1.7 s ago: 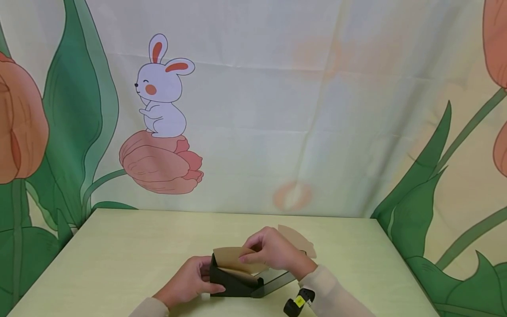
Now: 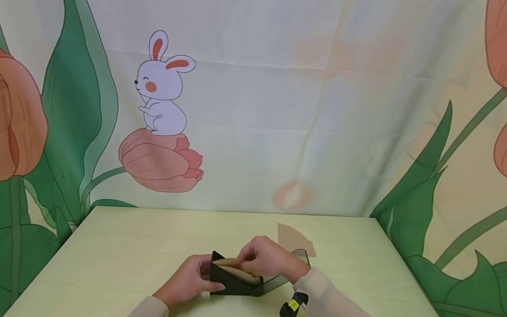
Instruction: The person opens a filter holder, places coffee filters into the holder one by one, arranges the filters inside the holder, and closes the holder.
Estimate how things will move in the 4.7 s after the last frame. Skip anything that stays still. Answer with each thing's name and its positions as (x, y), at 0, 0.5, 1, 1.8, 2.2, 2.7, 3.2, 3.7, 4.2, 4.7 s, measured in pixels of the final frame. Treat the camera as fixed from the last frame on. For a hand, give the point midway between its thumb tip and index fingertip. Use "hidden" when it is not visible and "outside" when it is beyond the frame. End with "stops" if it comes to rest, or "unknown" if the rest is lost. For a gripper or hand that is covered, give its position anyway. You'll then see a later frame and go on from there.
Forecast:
right hand: (234, 255) (237, 260) (236, 263) (232, 261) (232, 261) (234, 260) (238, 255) (262, 226) (284, 220) (284, 226)

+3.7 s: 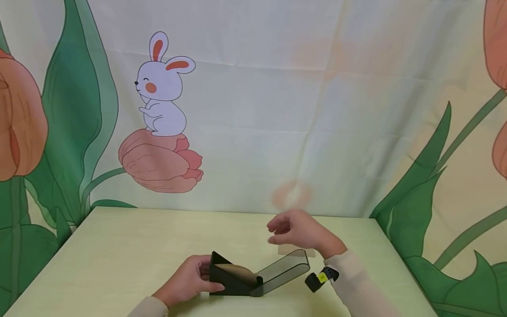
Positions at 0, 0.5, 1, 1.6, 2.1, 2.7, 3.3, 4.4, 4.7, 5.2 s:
brown paper coffee filter: (292, 249) (292, 249) (292, 240) (292, 239) (291, 239) (292, 238) (292, 238) (289, 232) (284, 229) (270, 231)
right hand: (261, 226) (283, 221) (284, 226) (283, 229) (283, 229) (284, 230) (285, 233) (282, 225) (279, 223) (267, 225)

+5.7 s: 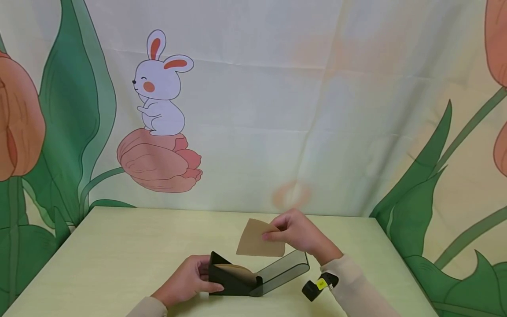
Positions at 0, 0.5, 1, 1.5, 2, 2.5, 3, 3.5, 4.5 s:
brown paper coffee filter: (260, 240) (251, 247) (244, 251) (240, 257) (237, 256) (235, 263) (235, 267) (235, 272) (230, 270)
right hand: (258, 231) (250, 238) (244, 241) (238, 245) (236, 248) (234, 252) (234, 255) (236, 260) (230, 259)

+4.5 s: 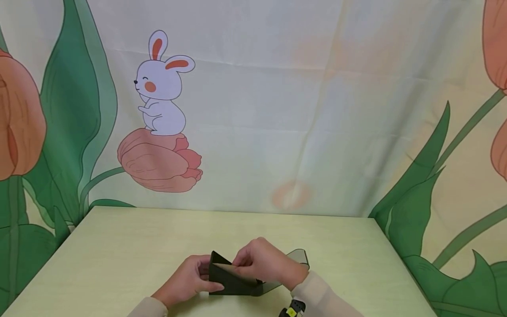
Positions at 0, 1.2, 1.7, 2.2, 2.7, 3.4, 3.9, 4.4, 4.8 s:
right hand: (230, 259) (269, 245) (282, 251) (284, 250) (272, 243) (256, 240) (240, 240) (222, 244) (215, 247)

